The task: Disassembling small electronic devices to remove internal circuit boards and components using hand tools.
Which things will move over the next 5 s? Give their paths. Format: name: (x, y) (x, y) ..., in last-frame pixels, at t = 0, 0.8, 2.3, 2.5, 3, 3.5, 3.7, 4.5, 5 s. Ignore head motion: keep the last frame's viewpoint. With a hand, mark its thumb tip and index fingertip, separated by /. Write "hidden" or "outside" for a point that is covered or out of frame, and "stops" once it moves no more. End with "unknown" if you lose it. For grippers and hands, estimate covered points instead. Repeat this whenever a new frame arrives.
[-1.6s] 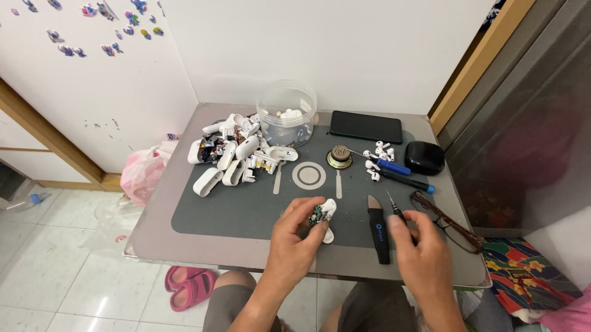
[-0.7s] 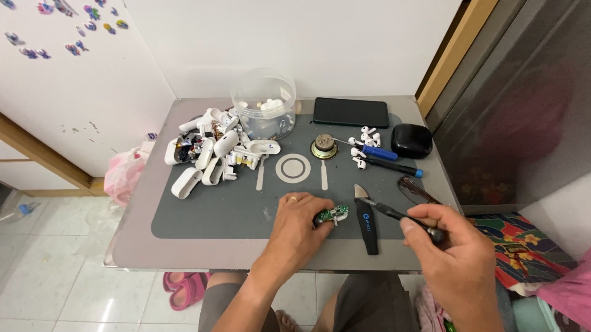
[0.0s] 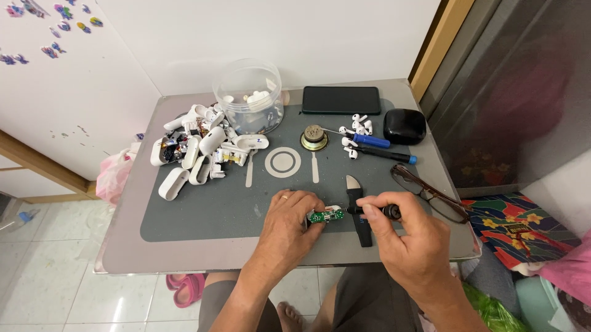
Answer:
black precision screwdriver: (373, 210) (367, 215) hidden hidden (312, 185) (310, 186) (309, 186) (307, 188) (315, 184)
green circuit board: (326, 216) (324, 215) (312, 215) (312, 215) (318, 213) (316, 213) (317, 213) (313, 215) (317, 212)
right hand: (369, 207)/(372, 201) (365, 210)/(367, 207) (304, 188)/(296, 179) (299, 190)/(294, 183) (301, 183)/(284, 176) (296, 176)/(278, 158) (302, 187)/(279, 165) (309, 193)/(276, 159) (296, 184)/(292, 168)

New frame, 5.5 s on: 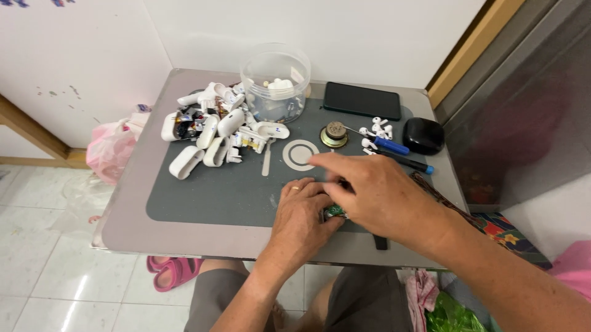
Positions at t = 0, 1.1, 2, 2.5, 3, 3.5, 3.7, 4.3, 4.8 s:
black precision screwdriver: (344, 185) (346, 183) (346, 185) (347, 185) (417, 179) (421, 223) (422, 222) (423, 213) (400, 241)
green circuit board: (334, 211) (337, 211) (339, 214) (345, 209) (343, 208) (343, 208) (343, 208) (342, 212) (333, 198)
white plastic inner case frame: hidden (341, 217) (340, 219) (346, 216) (341, 216) (341, 216) (341, 216) (347, 217) (345, 201)
left hand: (339, 216)/(340, 200) (339, 218)/(337, 206) (332, 210)/(338, 209) (335, 207)/(336, 206) (321, 188)/(323, 196) (331, 115)/(328, 125) (328, 113)/(322, 128) (338, 222)/(339, 204) (332, 213)/(331, 190)
right hand: (333, 183)/(309, 161) (345, 186)/(314, 147) (330, 190)/(320, 151) (349, 187)/(315, 153) (436, 169)/(437, 142) (444, 203)/(435, 197) (446, 206)/(439, 196) (436, 205)/(458, 182) (375, 213)/(370, 191)

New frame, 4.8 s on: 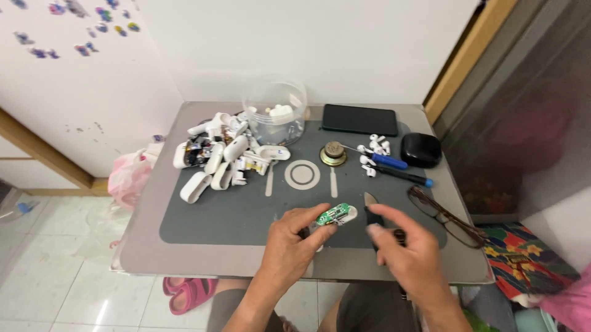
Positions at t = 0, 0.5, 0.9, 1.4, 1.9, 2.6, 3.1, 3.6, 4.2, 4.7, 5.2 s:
black precision screwdriver: (401, 254) (368, 259) (369, 258) (376, 233) (377, 226) (365, 231) (367, 228) (369, 226) (379, 242) (424, 261) (429, 262)
green circuit board: (333, 214) (330, 219) (342, 223) (335, 222) (337, 230) (322, 227) (321, 225) hidden hidden hidden hidden
white plastic inner case frame: (345, 217) (338, 224) (343, 224) (348, 223) (345, 231) (335, 230) (338, 229) (340, 227) (329, 219) hidden hidden
left hand: (332, 228)/(331, 206) (318, 217)/(325, 215) (304, 211)/(312, 204) (328, 230)/(333, 214) (331, 239)/(343, 216) (322, 228)/(328, 206) (334, 231)/(337, 211) (268, 180)/(272, 182) (325, 234)/(322, 213) (279, 224)/(290, 207) (301, 235)/(324, 225)
right hand: (373, 227)/(369, 206) (338, 224)/(331, 217) (342, 231)/(340, 214) (346, 230)/(343, 218) (349, 222)/(342, 235) (340, 223)/(338, 231) (339, 227)/(336, 216) (346, 213)/(346, 225) (352, 230)/(349, 210) (430, 208)/(416, 193) (406, 222)/(401, 204)

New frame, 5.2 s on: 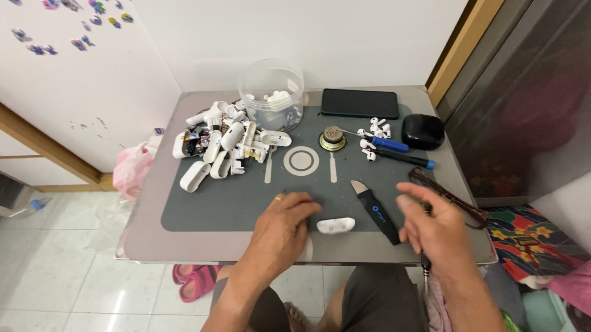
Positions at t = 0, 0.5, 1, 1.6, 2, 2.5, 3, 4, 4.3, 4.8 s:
black precision screwdriver: (426, 242) (398, 225) (388, 255) (378, 262) (370, 266) (365, 266) (365, 265) (360, 263) (347, 260) (391, 308)
black pry knife with metal blade: (375, 211) (377, 215) (361, 232) (356, 240) (343, 241) (340, 241) (341, 241) (336, 242) (330, 241) (346, 253)
white oval earbud case lid: (335, 225) (348, 209) (317, 213) (318, 221) (310, 225) (310, 225) (311, 223) (313, 225) (313, 221) (308, 224)
left hand: (297, 219)/(319, 208) (351, 212)/(346, 191) (322, 216)/(321, 202) (323, 212)/(332, 204) (310, 195)/(329, 196) (309, 197)/(328, 197) (306, 197)/(328, 197) (312, 195)/(328, 214) (312, 187)/(325, 209) (313, 190)/(324, 215)
right hand: (401, 203)/(398, 186) (381, 230)/(403, 233) (361, 243)/(352, 238) (356, 255)/(357, 229) (346, 259)/(350, 233) (343, 258)/(343, 234) (342, 257)/(342, 236) (337, 255)/(343, 272) (328, 252)/(347, 267) (339, 243)/(326, 255)

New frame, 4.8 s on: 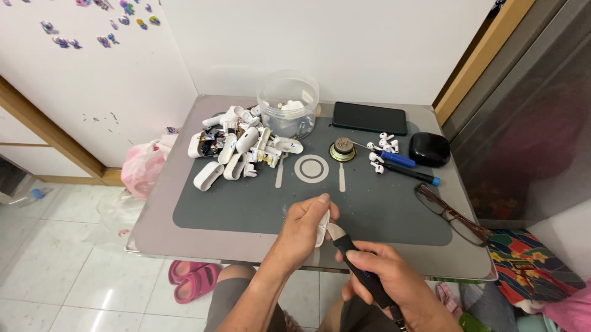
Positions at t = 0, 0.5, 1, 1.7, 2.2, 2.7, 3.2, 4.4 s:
black precision screwdriver: (396, 315) (377, 319) (360, 323) (361, 271) (362, 272) (360, 271) (393, 329) (346, 304)
black pry knife with metal blade: (355, 260) (348, 253) (340, 266) (339, 251) (341, 252) (341, 248) (347, 266) (340, 263)
left hand: (327, 196)/(336, 222) (342, 210)/(342, 234) (318, 189)/(334, 215) (311, 188)/(337, 207) (313, 189)/(339, 203) (323, 196)/(340, 223) (328, 198)/(346, 223) (320, 186)/(328, 219)
right hand: (348, 249)/(334, 260) (347, 265)/(361, 285) (335, 251)/(318, 256) (333, 253)/(340, 281) (336, 257)/(357, 285) (341, 261)/(366, 281) (336, 260)/(355, 282) (329, 231)/(321, 254)

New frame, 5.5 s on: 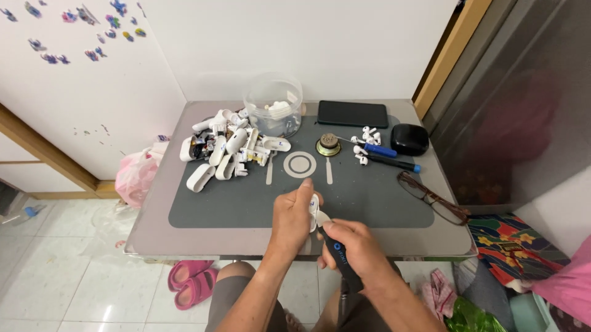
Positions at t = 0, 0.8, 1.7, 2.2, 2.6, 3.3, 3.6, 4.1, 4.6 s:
black precision screwdriver: (344, 293) (379, 256) hidden hidden hidden (451, 224) (436, 214) (387, 197) (416, 195)
black pry knife with metal blade: (339, 252) (365, 221) (368, 204) (368, 204) (368, 204) (363, 205) (343, 221) (233, 202) (232, 203)
white oval earbud case lid: (314, 212) (303, 202) (299, 204) (292, 186) hidden hidden hidden hidden hidden
left hand: (308, 180)/(320, 211) (294, 172)/(317, 187) (299, 187)/(319, 185) (298, 182)/(296, 180) (271, 130)/(248, 128) (354, 220)/(354, 193) (338, 234)/(340, 203) (224, 213)/(220, 196) (274, 101)/(281, 95)
right hand: (324, 224)/(319, 242) (361, 197)/(348, 198) unknown

